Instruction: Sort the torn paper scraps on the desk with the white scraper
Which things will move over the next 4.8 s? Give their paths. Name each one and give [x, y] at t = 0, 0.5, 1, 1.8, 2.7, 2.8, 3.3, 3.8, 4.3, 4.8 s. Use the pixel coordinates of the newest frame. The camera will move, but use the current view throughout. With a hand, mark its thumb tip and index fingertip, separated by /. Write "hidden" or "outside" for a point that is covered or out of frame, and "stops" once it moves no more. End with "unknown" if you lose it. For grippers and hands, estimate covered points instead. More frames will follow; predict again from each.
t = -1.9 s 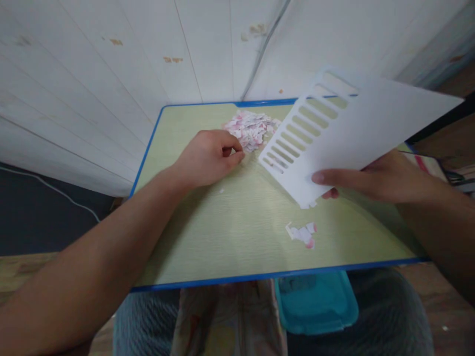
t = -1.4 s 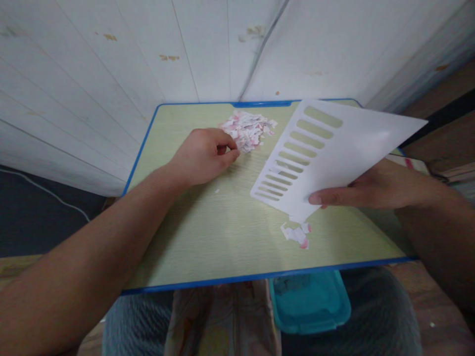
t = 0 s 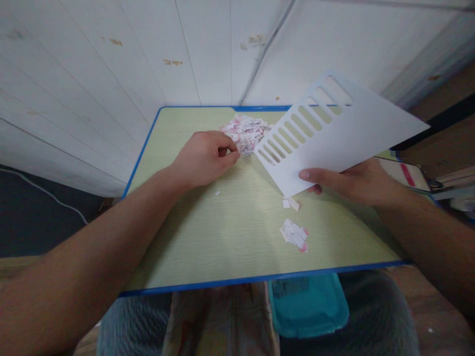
white slotted plastic scraper: [334, 131] [342, 124] [329, 135] [338, 129] [308, 175] [315, 173] [334, 137] [333, 132] stops
left hand: [235, 155]/[235, 158] [235, 154]/[235, 158] [236, 154]/[235, 157] [241, 159]/[241, 164] [234, 151]/[233, 156] [234, 150]/[234, 155] [234, 151]/[234, 155] [258, 193]/[266, 199] [264, 204]/[281, 205] [264, 204]/[280, 201]
right hand: [294, 178]/[317, 185] [297, 166]/[318, 174] [286, 183]/[313, 193] [290, 172]/[313, 187] [286, 221]/[294, 220] [291, 219]/[305, 223] [289, 183]/[313, 194] [287, 172]/[307, 180] stops

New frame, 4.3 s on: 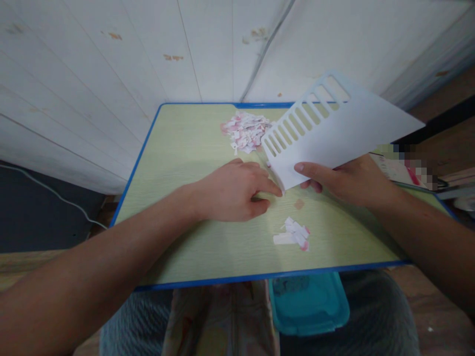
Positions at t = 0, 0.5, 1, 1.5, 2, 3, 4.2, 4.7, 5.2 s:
white slotted plastic scraper: [336, 129] [337, 128] [339, 126] [336, 138] [337, 136] [321, 153] [325, 155] [341, 134] [332, 149]
left hand: [265, 202]/[282, 203] [265, 202]/[281, 199] [264, 200]/[279, 199] [258, 188]/[269, 191] [242, 162]/[249, 166] [237, 153]/[241, 154] stops
right hand: [289, 168]/[309, 181] [288, 168]/[311, 181] [293, 166]/[313, 180] [294, 182]/[315, 191] [296, 188]/[319, 194] [289, 201]/[310, 205] [293, 205]/[314, 211] [296, 185]/[317, 194] [295, 191]/[316, 201]

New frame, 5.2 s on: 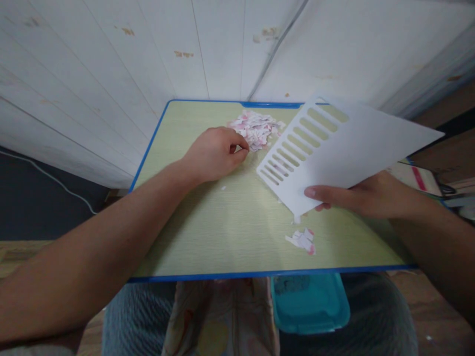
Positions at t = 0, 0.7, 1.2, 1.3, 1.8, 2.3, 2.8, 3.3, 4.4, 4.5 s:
white slotted plastic scraper: [340, 150] [344, 139] [346, 138] [340, 148] [323, 183] [334, 187] [314, 211] [315, 230] [383, 163] [385, 161]
small pile of white and pink paper scraps: [303, 240] [303, 240] [303, 240] [303, 240] [306, 259] [306, 256] [310, 265] hidden hidden hidden
left hand: [244, 152]/[247, 154] [244, 150]/[247, 153] [244, 151]/[248, 153] [244, 151]/[248, 153] [244, 152]/[247, 153] [244, 152]/[248, 154] [243, 153]/[248, 156] [239, 148]/[245, 147] [209, 156]/[208, 144] [210, 153]/[208, 142]
right hand: [301, 190]/[321, 202] [301, 181]/[324, 194] [298, 182]/[320, 195] [300, 191]/[321, 200] [304, 228]/[320, 230] [332, 215]/[312, 201] [328, 238]/[309, 237] [344, 265]/[310, 254] [352, 177]/[350, 179] [349, 183]/[348, 178]

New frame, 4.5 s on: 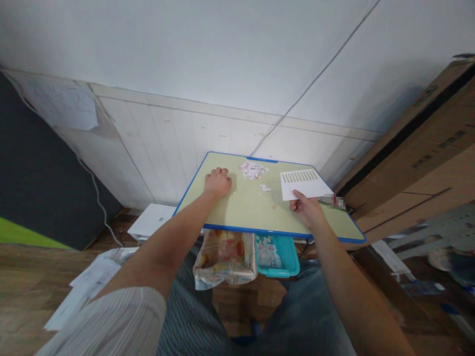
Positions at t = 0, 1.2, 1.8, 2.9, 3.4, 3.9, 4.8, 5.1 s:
white slotted plastic scraper: [304, 184] [299, 168] [292, 170] [294, 168] [296, 168] [295, 169] [289, 173] [292, 177]
small clump of white paper scraps: [264, 188] [264, 188] [264, 189] [269, 201] [269, 201] [269, 197] [263, 200] [263, 199]
left hand: [228, 179]/[227, 174] [232, 169]/[233, 164] [232, 168]/[233, 164] [232, 167]/[232, 164] [256, 193]/[261, 197] [260, 203]/[266, 204] [250, 173]/[249, 176] [246, 172]/[248, 171]
right hand: [290, 191]/[296, 194] [277, 181]/[284, 192] [272, 183]/[280, 195] [275, 187]/[286, 196] [276, 186]/[285, 195] [274, 187]/[281, 191] [268, 189]/[274, 196] unknown

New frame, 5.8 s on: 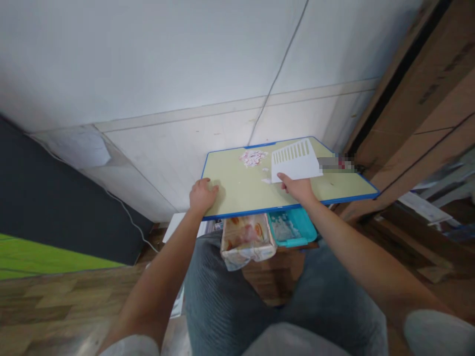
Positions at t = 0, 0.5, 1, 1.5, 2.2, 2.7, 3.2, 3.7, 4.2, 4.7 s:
white slotted plastic scraper: [295, 161] [294, 161] [285, 162] [284, 165] [316, 179] [294, 163] [294, 167] [296, 166] [299, 165] [277, 167]
small clump of white paper scraps: [266, 181] [266, 181] hidden hidden [291, 208] hidden hidden hidden hidden hidden
left hand: [215, 187]/[209, 180] [220, 193]/[216, 186] [223, 189]/[217, 183] [222, 190]/[217, 184] [223, 189]/[217, 183] [222, 189]/[217, 184] [222, 189]/[217, 184] [222, 189]/[217, 185] [259, 194]/[260, 186] [267, 174]/[261, 168]
right hand: [276, 174]/[282, 184] [275, 174]/[277, 172] [269, 177]/[272, 174] [271, 177]/[273, 174] [305, 192]/[308, 193] [283, 178]/[284, 183] [285, 180]/[286, 183] [287, 180]/[287, 184] [287, 181]/[288, 186] [274, 182]/[279, 188]

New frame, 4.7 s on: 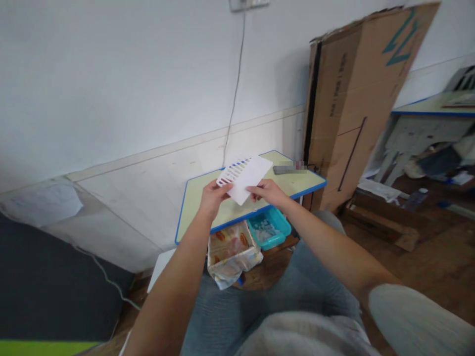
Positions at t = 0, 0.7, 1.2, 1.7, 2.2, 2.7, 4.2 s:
white slotted plastic scraper: [244, 178] [224, 188] [228, 173] [240, 162] [255, 157] [265, 169] [274, 170]
left hand: [236, 185]/[233, 181] [225, 196]/[222, 193] [226, 179]/[227, 176] [237, 171]/[237, 179] [229, 174]/[227, 180] [237, 186]/[234, 192] [237, 187]/[234, 192]
right hand: [244, 190]/[251, 195] [257, 189]/[259, 180] [239, 171]/[245, 176] [233, 169]/[236, 176] [245, 164]/[249, 172] [253, 179]/[261, 192] [262, 185]/[270, 194]

